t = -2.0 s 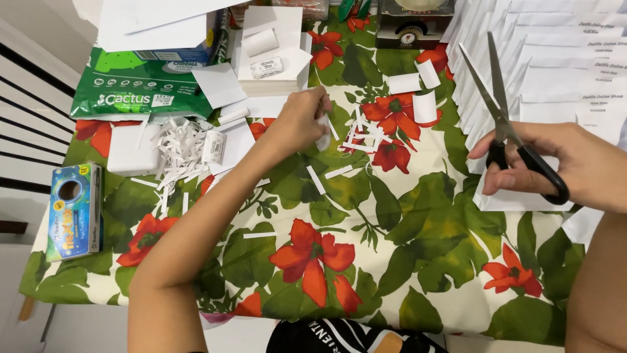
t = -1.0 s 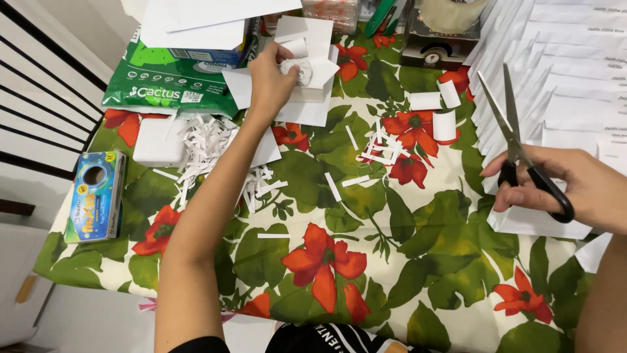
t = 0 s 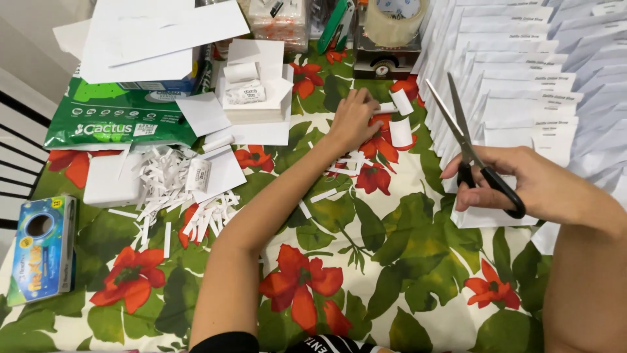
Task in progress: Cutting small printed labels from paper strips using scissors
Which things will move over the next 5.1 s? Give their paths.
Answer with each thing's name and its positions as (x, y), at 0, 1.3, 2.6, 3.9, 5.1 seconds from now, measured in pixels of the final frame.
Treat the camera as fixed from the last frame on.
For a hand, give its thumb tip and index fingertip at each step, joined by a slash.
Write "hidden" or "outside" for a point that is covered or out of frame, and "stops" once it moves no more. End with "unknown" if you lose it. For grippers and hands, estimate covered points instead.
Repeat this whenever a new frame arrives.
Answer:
black-handled scissors: (469, 153) (409, 167) (404, 159) (401, 165) (400, 164)
curled white Thank You label: (385, 108) (357, 120) (350, 118) (356, 126) (352, 125)
left hand: (380, 123)/(376, 109) (369, 141)/(370, 128) (367, 138)/(366, 126) (366, 146)/(367, 137) (363, 142)/(363, 133)
right hand: (458, 197)/(447, 183) (397, 217)/(393, 182) (391, 206)/(403, 188) (402, 224)/(388, 193) (390, 213)/(399, 194)

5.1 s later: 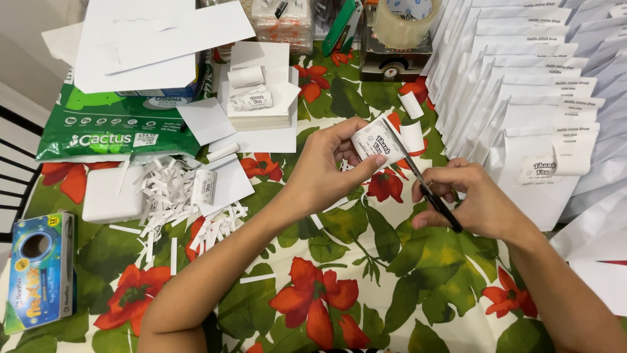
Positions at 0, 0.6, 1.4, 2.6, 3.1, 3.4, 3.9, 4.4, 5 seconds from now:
curled white Thank You label: (379, 144) (376, 146) (374, 158) (380, 154) (379, 153) (377, 152) (368, 157) (378, 160) (376, 162)
left hand: (384, 157)/(383, 147) (383, 160)/(379, 138) (376, 170)/(379, 156) (381, 167)/(386, 164) (379, 165)/(386, 161) (378, 163)/(386, 158) (382, 175)/(380, 168) (386, 171)/(390, 170) (388, 171)/(383, 179)
right hand: (409, 227)/(417, 208) (410, 220)/(421, 210) (432, 244)/(417, 212) (429, 238)/(415, 208) (423, 230)/(422, 210) (418, 221)/(428, 212) (452, 236)/(422, 216) (434, 248)/(418, 218) (427, 249)/(413, 220)

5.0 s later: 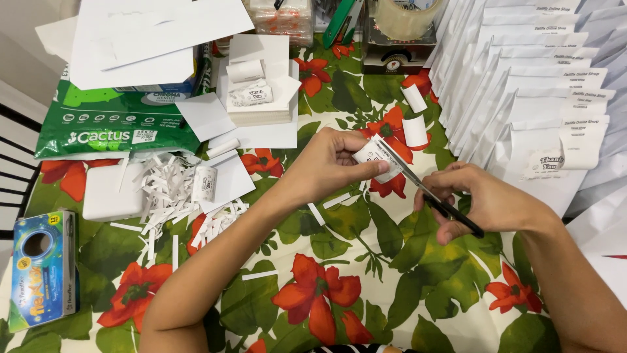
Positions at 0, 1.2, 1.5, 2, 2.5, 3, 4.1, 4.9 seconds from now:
black-handled scissors: (417, 182) (418, 180) (419, 172) (429, 173) (425, 184) (426, 184) (492, 178) (469, 163)
curled white Thank You label: (378, 158) (376, 152) (373, 153) (297, 105) (255, 93) stops
left hand: (390, 166)/(385, 175) (386, 160)/(390, 163) (385, 157)/(360, 173) (308, 120)/(293, 90) (245, 86)/(246, 87) (376, 159)/(384, 140) (411, 141)/(411, 137) (397, 147)/(415, 132)
right hand: (431, 245)/(416, 215) (418, 231)/(426, 215) (414, 217)/(426, 210) (431, 215)/(425, 205) (434, 227)/(425, 215) (451, 229)/(423, 222) (505, 252)/(496, 223) (487, 241)/(458, 210)

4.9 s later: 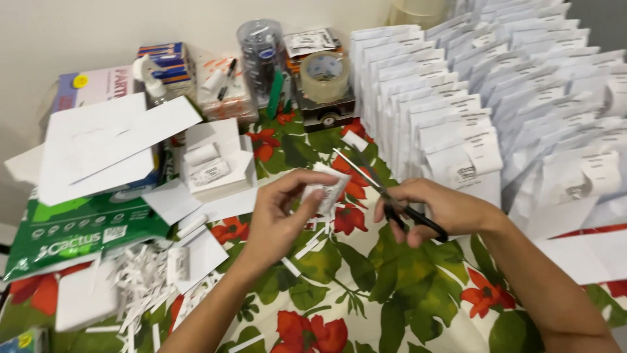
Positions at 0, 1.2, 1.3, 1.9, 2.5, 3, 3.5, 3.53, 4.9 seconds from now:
black-handled scissors: (384, 194) (379, 207) (379, 206) (378, 205) (380, 203) (378, 209) (371, 209) stops
curled white Thank You label: (327, 186) (327, 195) (326, 194) (322, 194) (310, 188) (314, 184) (325, 195) stops
left hand: (324, 195)/(334, 181) (338, 205)/(338, 198) (338, 205)/(337, 197) (334, 203)/(333, 194) (330, 208)/(301, 156) (320, 191)/(310, 157) (331, 203)/(325, 157) stops
right hand: (410, 254)/(393, 233) (399, 266)/(384, 229) (397, 265)/(387, 230) (387, 255)/(390, 228) (413, 256)/(386, 233) (391, 255)/(380, 233) (389, 264)/(377, 233) (390, 264)/(377, 234) (377, 257)/(381, 234)

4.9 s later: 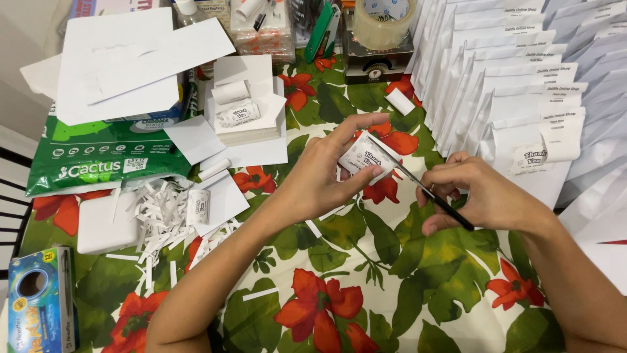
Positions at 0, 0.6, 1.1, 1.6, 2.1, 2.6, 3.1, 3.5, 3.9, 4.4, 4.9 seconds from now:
curled white Thank You label: (369, 158) (368, 157) (370, 151) (376, 147) (376, 149) (368, 150) (376, 163) stops
left hand: (382, 169)/(387, 118) (380, 169)/(389, 119) (386, 169)/(380, 117) (376, 147)/(373, 149) (379, 149)/(373, 143) (375, 157)/(366, 131) (378, 167)/(381, 120) (381, 166)/(386, 127) stops
right hand: (418, 236)/(426, 212) (419, 234)/(428, 211) (415, 226)/(426, 207) (414, 228)/(424, 208) (410, 223)/(422, 206) (437, 245)/(419, 208) (434, 237)/(428, 212) (434, 244)/(424, 212) stops

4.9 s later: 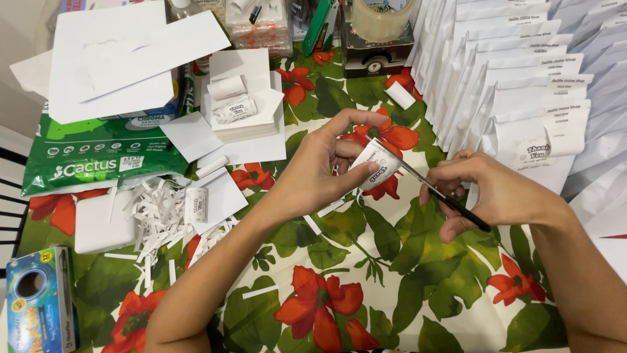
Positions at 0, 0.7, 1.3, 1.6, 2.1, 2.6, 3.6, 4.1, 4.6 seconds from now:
black-handled scissors: (424, 180) (421, 177) (429, 160) (406, 192) (408, 203) (401, 215) stops
curled white Thank You label: (375, 163) (374, 161) (349, 152) (343, 174) (349, 187) (355, 201) stops
left hand: (378, 165)/(385, 124) (378, 161)/(383, 122) (361, 149)/(346, 140) (353, 181)/(345, 143) (362, 194)/(351, 177) (370, 209)/(357, 173) (366, 209)/(351, 173) (366, 207)/(351, 170) (361, 209)/(356, 166)
right hand: (435, 243)/(424, 209) (427, 232)/(431, 207) (427, 212)/(431, 196) (425, 251)/(411, 225) (426, 267)/(412, 236) (419, 279)/(407, 244) (409, 272)/(409, 243) (404, 267)/(413, 245) (403, 271)/(406, 241)

